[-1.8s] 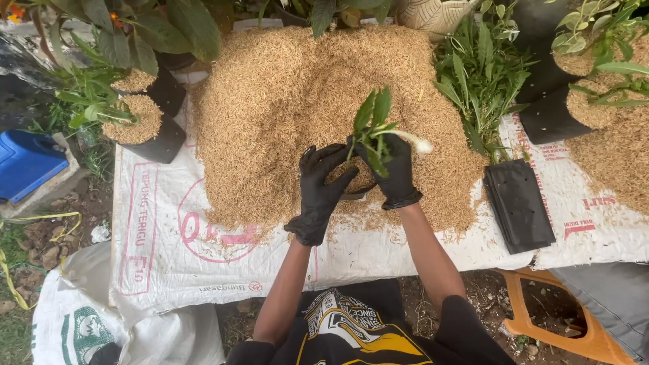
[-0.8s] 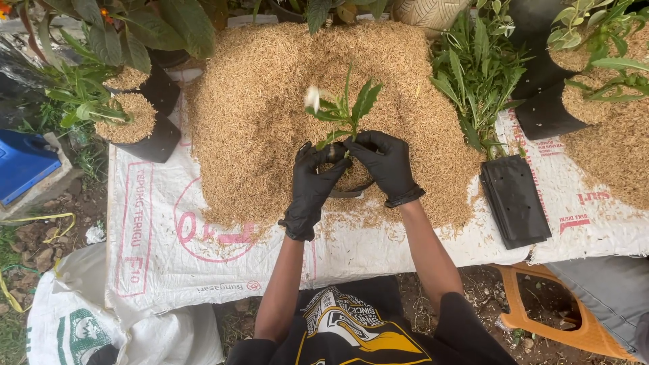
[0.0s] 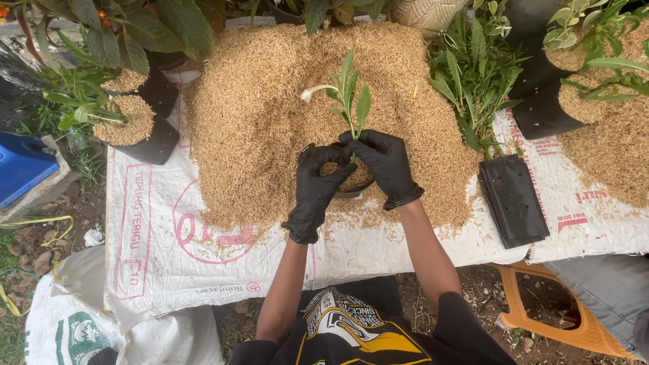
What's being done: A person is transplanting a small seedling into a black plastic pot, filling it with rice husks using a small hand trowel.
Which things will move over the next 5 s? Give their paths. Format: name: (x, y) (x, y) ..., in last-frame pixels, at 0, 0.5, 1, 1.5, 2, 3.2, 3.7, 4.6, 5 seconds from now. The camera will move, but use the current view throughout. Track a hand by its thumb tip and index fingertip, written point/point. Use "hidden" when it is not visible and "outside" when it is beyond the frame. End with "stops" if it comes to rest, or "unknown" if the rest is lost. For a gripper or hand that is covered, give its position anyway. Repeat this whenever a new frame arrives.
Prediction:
seedling with a white flower: (349, 104) (343, 114) (382, 121) (374, 102) (497, 89) (465, 89) stops
small black hand trowel: hidden hidden hidden hidden (389, 157) (359, 124) (381, 124) (384, 170) (390, 175)
left hand: (357, 163)/(348, 158) (352, 157)/(345, 151) (357, 161)/(350, 156) (365, 167)/(352, 147) (356, 207)/(312, 156) (350, 203)/(315, 161) (351, 202)/(316, 163) (328, 187)/(332, 176) (329, 181)/(332, 157)
right hand: (344, 140)/(343, 138) (342, 147)/(345, 139) (345, 145)/(351, 135) (361, 140)/(365, 131) (483, 123)/(481, 116) (356, 143)/(363, 131) (387, 144)/(388, 134) (415, 186)/(404, 166) (420, 190)/(406, 173)

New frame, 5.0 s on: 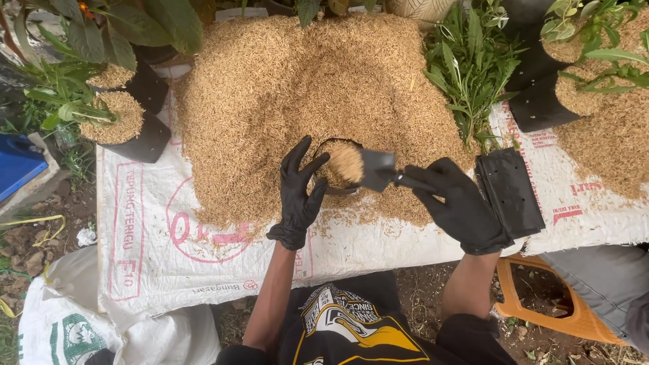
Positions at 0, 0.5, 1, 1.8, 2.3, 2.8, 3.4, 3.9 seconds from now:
small black hand trowel: (388, 173) (401, 175) (390, 170) (384, 165) (398, 181) (424, 150) (359, 127) (391, 147)
left hand: (326, 179)/(329, 155) (320, 169)/(326, 147) (325, 175)/(334, 158) (319, 162)/(328, 144) (327, 170)/(338, 161) (325, 175)/(337, 165) (327, 186)/(341, 180) (311, 172)/(289, 141)
right hand: (418, 188)/(404, 171) (432, 191)/(421, 171) (417, 184)/(408, 168) (411, 179)/(401, 164) (426, 194)/(413, 178) (448, 172)/(447, 154) (373, 150)/(375, 136) (415, 170)/(416, 152)

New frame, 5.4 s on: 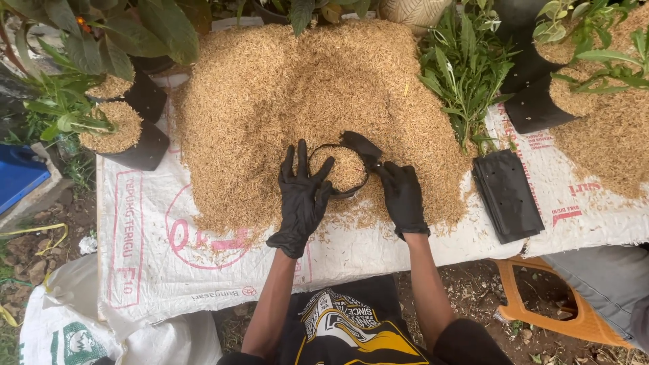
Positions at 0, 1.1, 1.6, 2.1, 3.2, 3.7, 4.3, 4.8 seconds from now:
small black hand trowel: (369, 155) (356, 142) stops
left hand: (330, 181)/(336, 159) (323, 183)/(332, 171) (338, 198)/(302, 153) (351, 201)/(298, 145) (353, 196)/(302, 149) stops
right hand: (384, 176)/(387, 163) (328, 165)/(342, 135) (353, 156)/(337, 145) (339, 171)/(322, 167) (328, 172)/(314, 145) (338, 174)/(325, 152) (334, 179)/(321, 157) (331, 178)/(319, 156)

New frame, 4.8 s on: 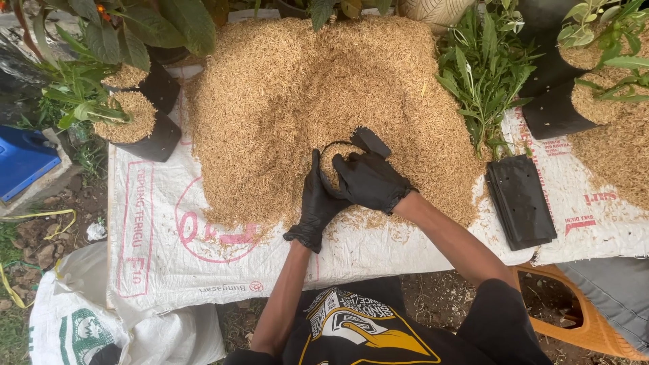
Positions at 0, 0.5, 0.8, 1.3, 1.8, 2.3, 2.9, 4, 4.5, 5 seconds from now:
seedling with a white flower: (475, 91) (475, 91) (475, 91) (475, 91) (475, 91) (475, 91) (475, 91) (480, 96) (374, 126) (353, 120)
left hand: (361, 199)/(313, 149) (361, 196)/(320, 150) (363, 199)/(322, 149) (357, 194)/(320, 149) (360, 191)/(323, 147) (364, 196)/(324, 150) (354, 192)/(350, 188) (329, 180)/(325, 162) (357, 157)/(348, 152) (360, 159)/(343, 144)
right hand: (342, 177)/(331, 154) (338, 183)/(334, 159) (338, 178)/(333, 160) (334, 185)/(335, 161) (332, 180)/(333, 154) (333, 179)/(336, 154) (366, 146)/(371, 139) (441, 127)/(434, 124) (343, 147)/(348, 138) (341, 137)/(350, 134)

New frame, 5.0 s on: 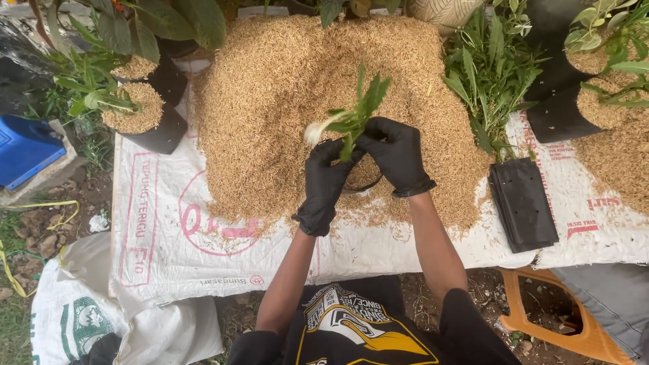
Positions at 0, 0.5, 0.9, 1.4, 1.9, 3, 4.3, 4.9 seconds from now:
seedling with a white flower: (358, 117) (363, 116) (363, 119) (357, 145) (340, 166) (337, 178) (344, 156) (340, 152)
left hand: (363, 156)/(347, 141) (358, 160)/(351, 151) (356, 157)/(352, 146) (339, 165)/(338, 152) (354, 197)/(348, 172) (352, 185)/(332, 142) (354, 173)/(341, 140) (351, 164)/(342, 147)
right hand: (346, 133)/(355, 130) (351, 134)/(355, 138) (352, 138)/(357, 138) (365, 145)/(368, 146) (353, 164)/(354, 158) (349, 164)/(345, 155) (364, 162)/(360, 147) (376, 169)/(371, 167)

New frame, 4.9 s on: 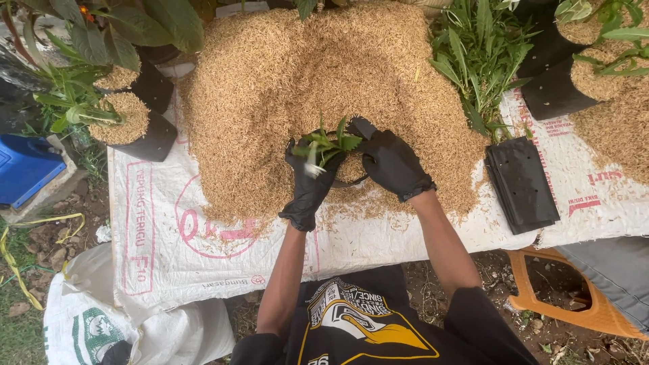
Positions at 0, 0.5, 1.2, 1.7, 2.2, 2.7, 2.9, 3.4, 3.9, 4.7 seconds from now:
seedling with a white flower: (327, 145) (331, 146) (329, 158) (334, 144) (327, 156) (322, 146) (326, 145) (322, 143) (324, 148) (326, 149)
small black hand trowel: (364, 129) (364, 129) (372, 137) (360, 123) (387, 137) (401, 118) (412, 105) (416, 133) (370, 135) (391, 135)
left hand: (339, 156)/(329, 139) (343, 157)/(330, 140) (335, 156)/(330, 138) (347, 154)/(319, 126) (300, 146)/(308, 144) (286, 160)/(302, 141) (284, 158)/(302, 140) (290, 161)/(303, 146) (297, 165)/(305, 150) (324, 160)/(311, 141)
right hand: (366, 159)/(362, 157) (358, 170)/(356, 170) (381, 148)/(379, 137) (357, 135)/(362, 130) (401, 162)/(406, 148) (398, 148)/(403, 141) (399, 139)/(406, 126) (380, 131)/(402, 117) (347, 131)/(358, 101) (346, 133)/(352, 120)

